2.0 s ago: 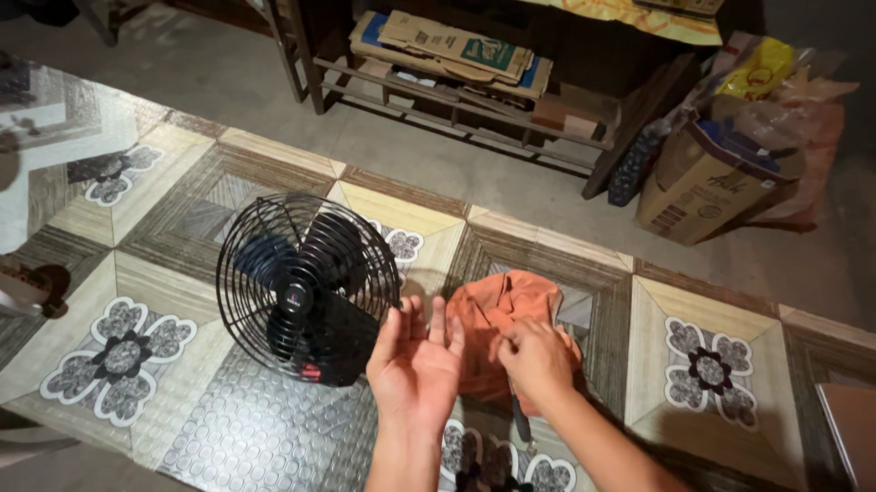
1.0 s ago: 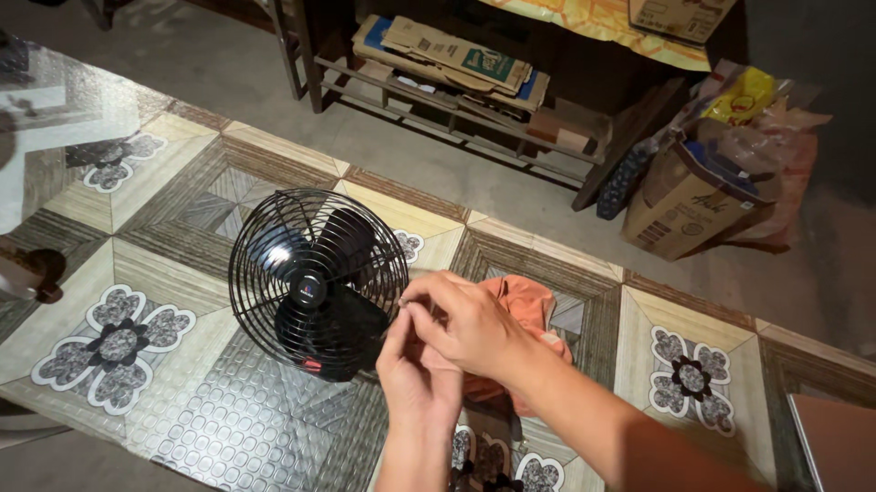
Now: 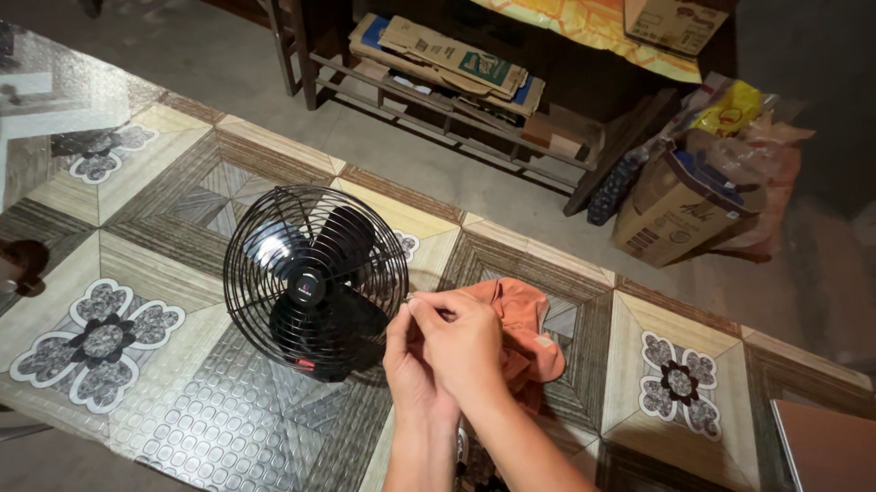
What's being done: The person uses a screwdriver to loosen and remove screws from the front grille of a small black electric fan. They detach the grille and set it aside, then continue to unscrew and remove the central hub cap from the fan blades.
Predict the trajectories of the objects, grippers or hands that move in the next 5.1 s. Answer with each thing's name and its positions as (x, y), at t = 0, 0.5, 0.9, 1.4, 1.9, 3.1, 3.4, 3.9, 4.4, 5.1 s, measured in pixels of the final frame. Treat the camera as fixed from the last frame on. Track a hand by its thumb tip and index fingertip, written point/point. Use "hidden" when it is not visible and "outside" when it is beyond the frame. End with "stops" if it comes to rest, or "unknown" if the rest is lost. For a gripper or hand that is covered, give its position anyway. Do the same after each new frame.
right hand: (418, 302)/(418, 296) (419, 301)/(421, 301) (424, 309)/(427, 304) (424, 317)/(432, 309) (419, 313)/(429, 307) (417, 303)/(425, 298) (417, 317)/(427, 306) stops

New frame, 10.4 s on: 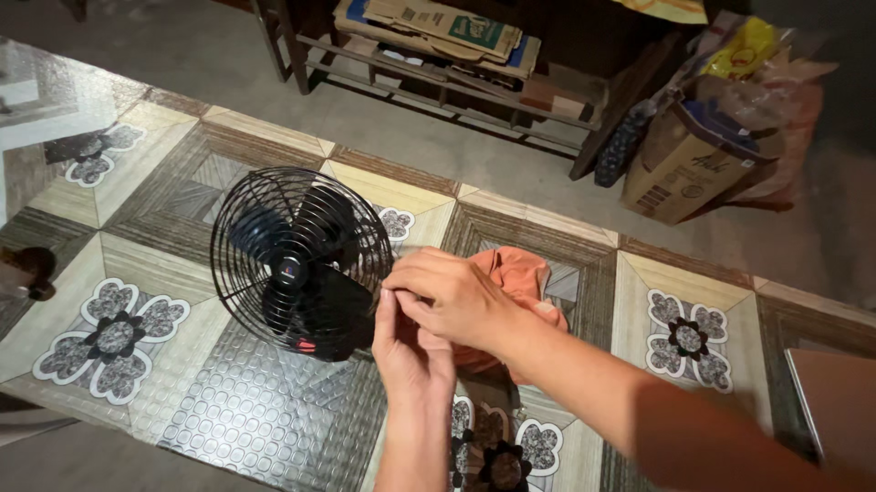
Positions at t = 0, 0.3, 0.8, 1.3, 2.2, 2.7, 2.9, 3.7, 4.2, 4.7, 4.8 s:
left hand: (382, 294)/(400, 272) (382, 288)/(398, 271) (384, 297)/(393, 293) (367, 329)/(386, 323) (348, 342)/(375, 340) (354, 346)/(361, 346) (354, 347)/(363, 345) (355, 351)/(374, 348) stops
right hand: (401, 295)/(393, 280) (404, 287)/(398, 277) (480, 335)/(482, 330) (391, 321)/(389, 317) (372, 337)/(375, 338) (452, 399)/(456, 391) (443, 396)/(447, 386) (378, 351)/(383, 347) (376, 351)/(377, 346) stops

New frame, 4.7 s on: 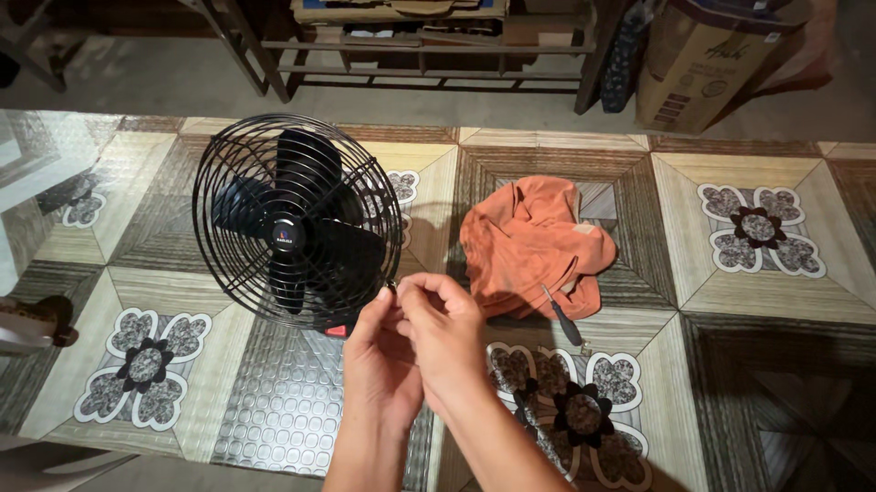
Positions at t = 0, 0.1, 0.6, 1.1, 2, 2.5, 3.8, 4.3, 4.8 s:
black-handled screwdriver: (561, 317) (561, 317) (561, 317) (561, 317) (561, 317) (561, 317) (556, 310) (423, 310) (425, 316)
right hand: (405, 285)/(401, 286) (402, 287)/(399, 288) (398, 297)/(403, 293) (391, 299)/(401, 298) (392, 297)/(399, 290) (394, 303)/(396, 295) (551, 323)/(564, 304) (427, 318)/(439, 311) (430, 326)/(445, 319)

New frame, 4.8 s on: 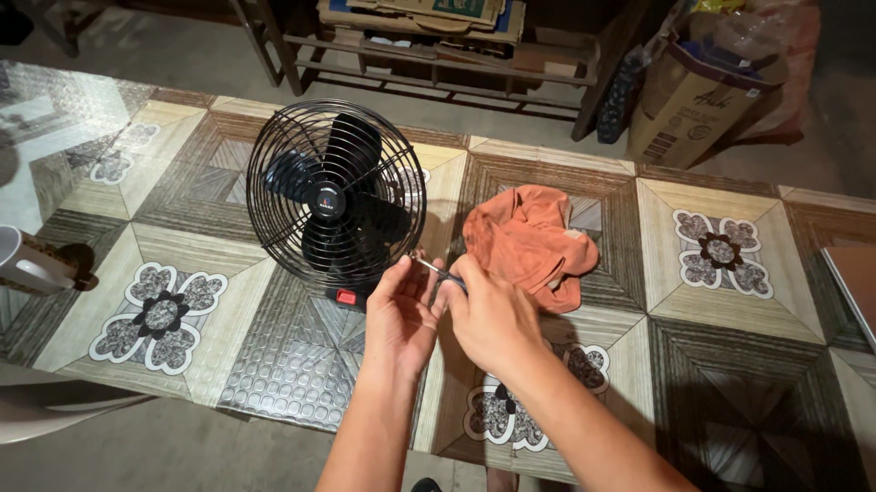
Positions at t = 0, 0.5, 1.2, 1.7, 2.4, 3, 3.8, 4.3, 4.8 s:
black-handled screwdriver: (445, 275) (445, 279) (446, 271) (437, 269) (438, 265) (440, 262) (432, 261) (444, 258) (445, 262)
right hand: (448, 283)/(460, 280) (448, 287)/(463, 284) (450, 279)/(459, 275) (434, 275)/(422, 246) (418, 262)/(424, 251) (437, 268)/(439, 252) (410, 263)/(420, 250) (419, 264)/(426, 250) (420, 265)/(429, 259)

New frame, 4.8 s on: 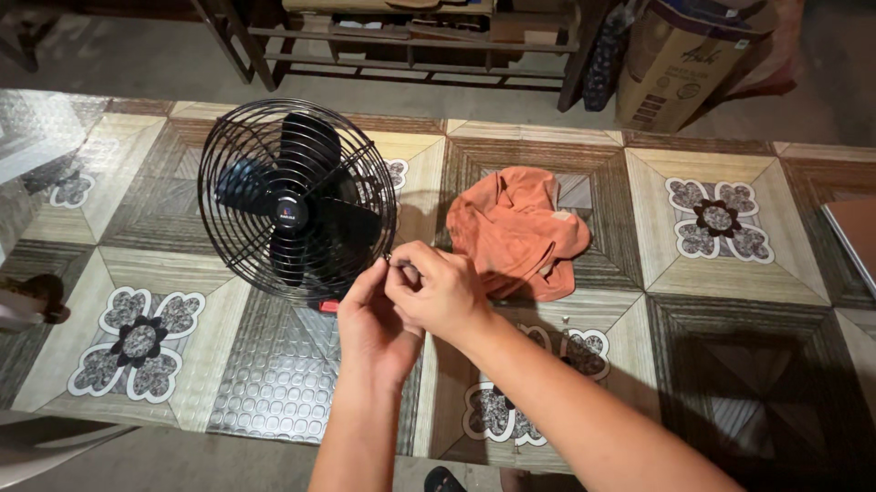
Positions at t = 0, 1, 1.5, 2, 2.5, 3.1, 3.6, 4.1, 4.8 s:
right hand: (391, 271)/(400, 264) (394, 265)/(402, 259) (396, 269)/(400, 260) (394, 271)/(398, 258) (401, 272)/(415, 256) (417, 286)/(424, 274) (419, 287)/(421, 276) (415, 287)/(426, 274) (423, 282)/(433, 283)

